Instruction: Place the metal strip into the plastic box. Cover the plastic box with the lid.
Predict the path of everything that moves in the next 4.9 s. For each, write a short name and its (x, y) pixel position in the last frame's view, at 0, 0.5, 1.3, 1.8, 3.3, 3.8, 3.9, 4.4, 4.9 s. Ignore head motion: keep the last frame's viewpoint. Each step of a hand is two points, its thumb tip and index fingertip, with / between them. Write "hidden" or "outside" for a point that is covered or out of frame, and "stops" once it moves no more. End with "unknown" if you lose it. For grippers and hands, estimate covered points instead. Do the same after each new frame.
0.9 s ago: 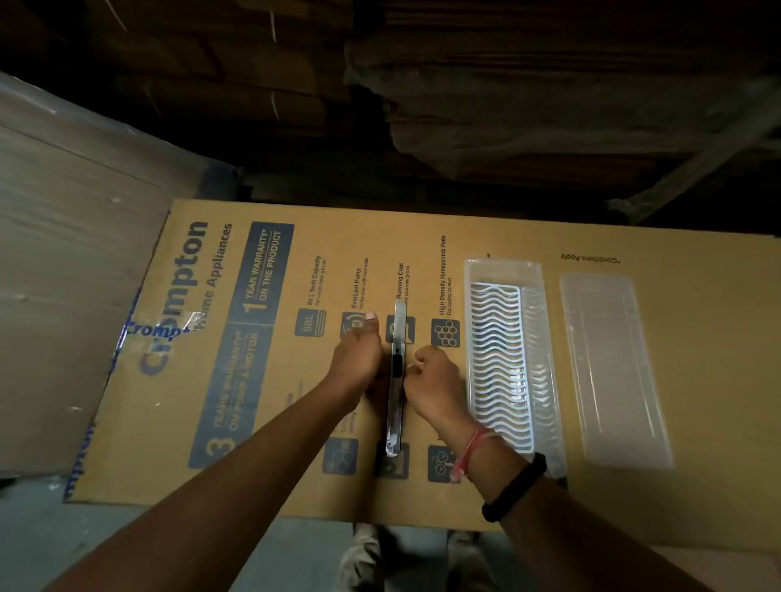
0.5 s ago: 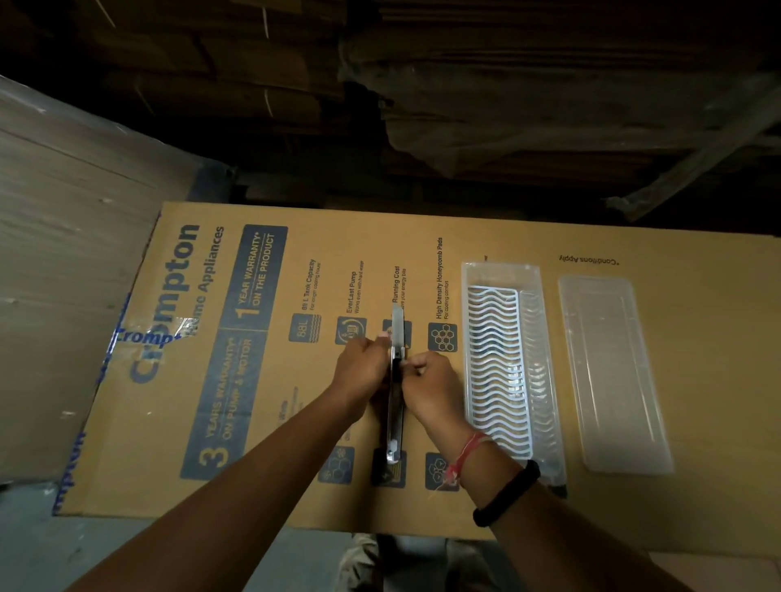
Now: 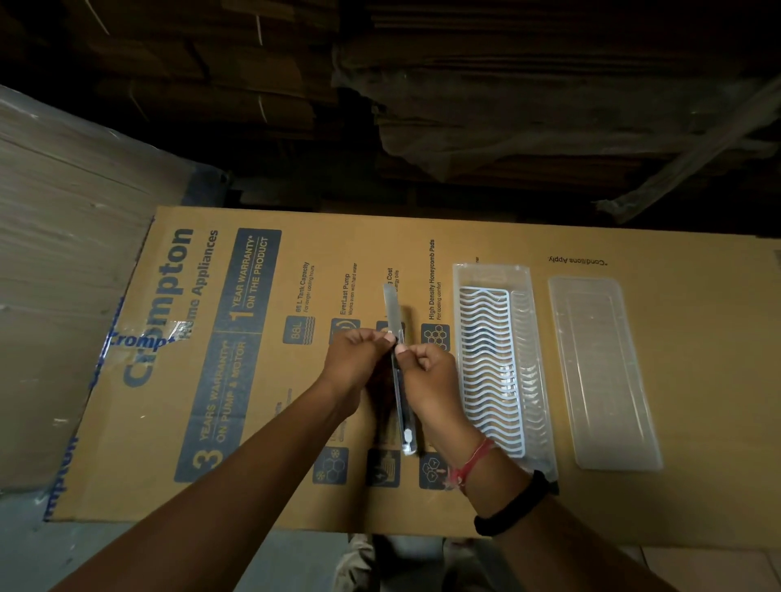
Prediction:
silver metal strip with black slider: (400, 369) (415, 342) (465, 350) (491, 361) (488, 368) stops
translucent plastic lid: (603, 371) (603, 371) (603, 371) (603, 371) (603, 371) (601, 371) (600, 371) (614, 350) (511, 376)
left hand: (391, 338)/(398, 348) (407, 286)/(415, 306) (471, 333)/(468, 308) (505, 345)/(500, 318) (482, 320)/(484, 293) (487, 321)/(486, 296) (488, 322)/(486, 296) (491, 317)/(469, 290) (479, 333)/(462, 354)
right hand: (396, 344)/(393, 358) (418, 342)/(412, 342) (478, 379)/(481, 352) (496, 388)/(510, 379) (529, 337)/(531, 329) (555, 392)/(592, 336) (556, 393)/(593, 336) (564, 365)/(616, 310) (468, 396)/(510, 333)

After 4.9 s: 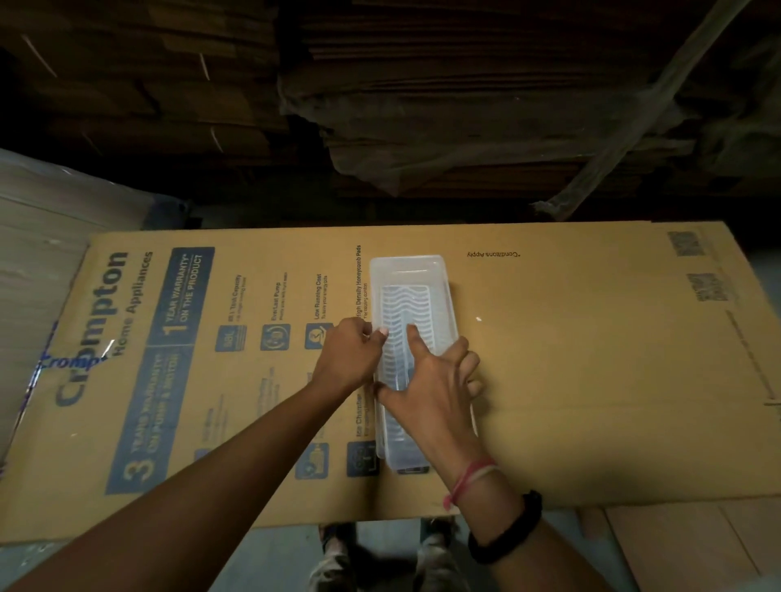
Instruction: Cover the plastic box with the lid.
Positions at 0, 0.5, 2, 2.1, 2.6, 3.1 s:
left hand: (386, 322)/(375, 344) (383, 345)/(375, 351) (363, 328)/(361, 359) (362, 284)/(361, 309) (373, 251)/(370, 271) (373, 251)/(366, 271)
right hand: (376, 380)/(414, 320) (370, 375)/(410, 322) (464, 328)/(459, 337) (453, 284)/(450, 294) (433, 263)/(436, 269) (433, 262)/(434, 270)

